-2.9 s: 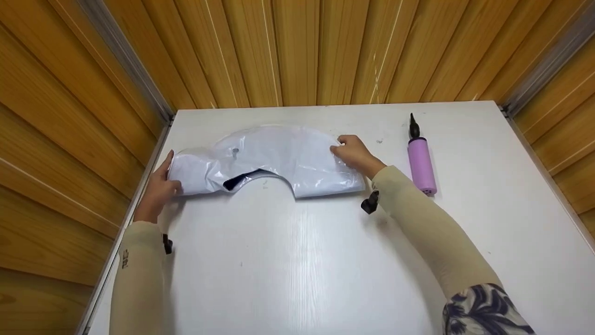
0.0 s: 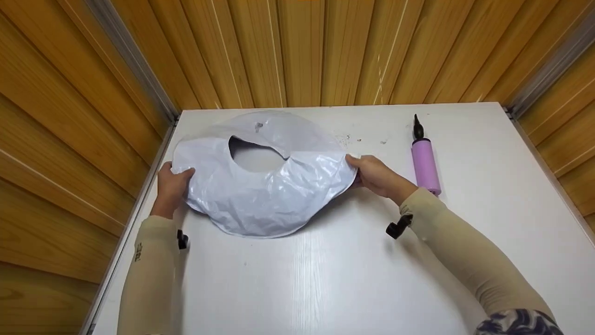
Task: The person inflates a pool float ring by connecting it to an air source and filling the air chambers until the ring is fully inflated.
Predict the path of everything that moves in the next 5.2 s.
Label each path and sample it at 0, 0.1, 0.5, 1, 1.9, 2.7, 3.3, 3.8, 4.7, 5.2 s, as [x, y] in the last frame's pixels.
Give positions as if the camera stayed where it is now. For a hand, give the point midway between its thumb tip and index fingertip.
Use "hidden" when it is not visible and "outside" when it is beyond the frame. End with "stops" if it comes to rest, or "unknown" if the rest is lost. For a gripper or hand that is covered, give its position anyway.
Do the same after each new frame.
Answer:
inflatable pool ring: [263, 175] [261, 178] [264, 181] [262, 181] [258, 178] [253, 180] [253, 178] stops
left hand: [192, 167] [187, 169] [202, 179] [224, 198] [201, 183] [224, 198] [209, 183] [232, 193] [223, 188] [245, 187]
right hand: [347, 167] [345, 182] [349, 175] [337, 177] [327, 221] [335, 187] [323, 222] [329, 197] [324, 223] [372, 179]

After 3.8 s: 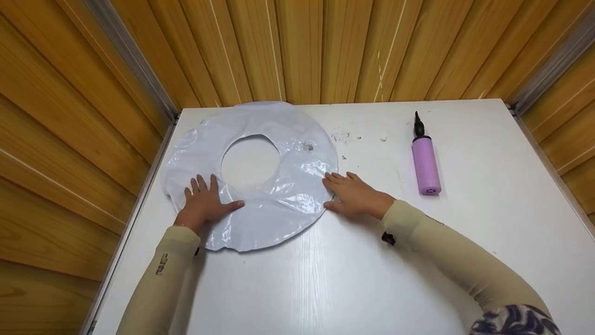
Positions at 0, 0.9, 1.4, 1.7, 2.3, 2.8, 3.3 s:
left hand: [231, 192] [223, 186] [244, 185] [265, 183] [289, 173] [294, 170] [295, 172]
right hand: [328, 195] [323, 221] [371, 177] [414, 163] [433, 158] [427, 159] [424, 161]

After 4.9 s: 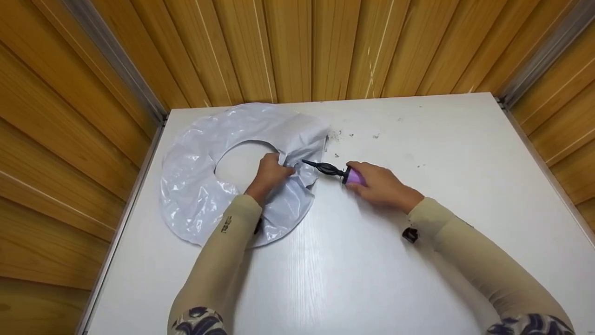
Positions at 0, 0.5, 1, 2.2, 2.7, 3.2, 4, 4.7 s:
right hand: [353, 177] [350, 180] [348, 178] [333, 180] [333, 177] [335, 177] [332, 178] [328, 170]

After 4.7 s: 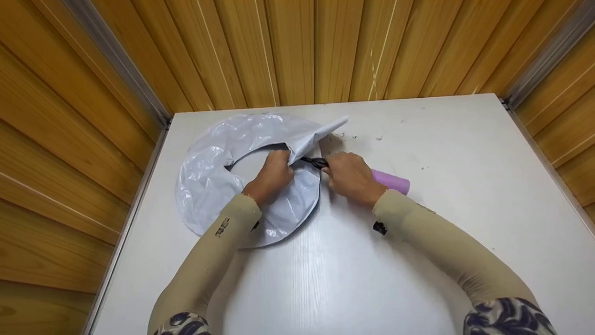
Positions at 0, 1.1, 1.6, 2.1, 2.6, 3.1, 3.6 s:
left hand: [292, 171] [304, 169] [303, 161] [296, 174] [297, 165] [301, 162] [295, 157]

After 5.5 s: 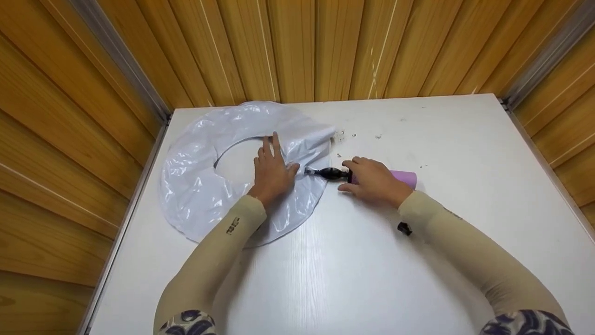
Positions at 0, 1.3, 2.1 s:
left hand: [292, 152] [301, 163] [301, 167]
right hand: [346, 179] [384, 183] [400, 182]

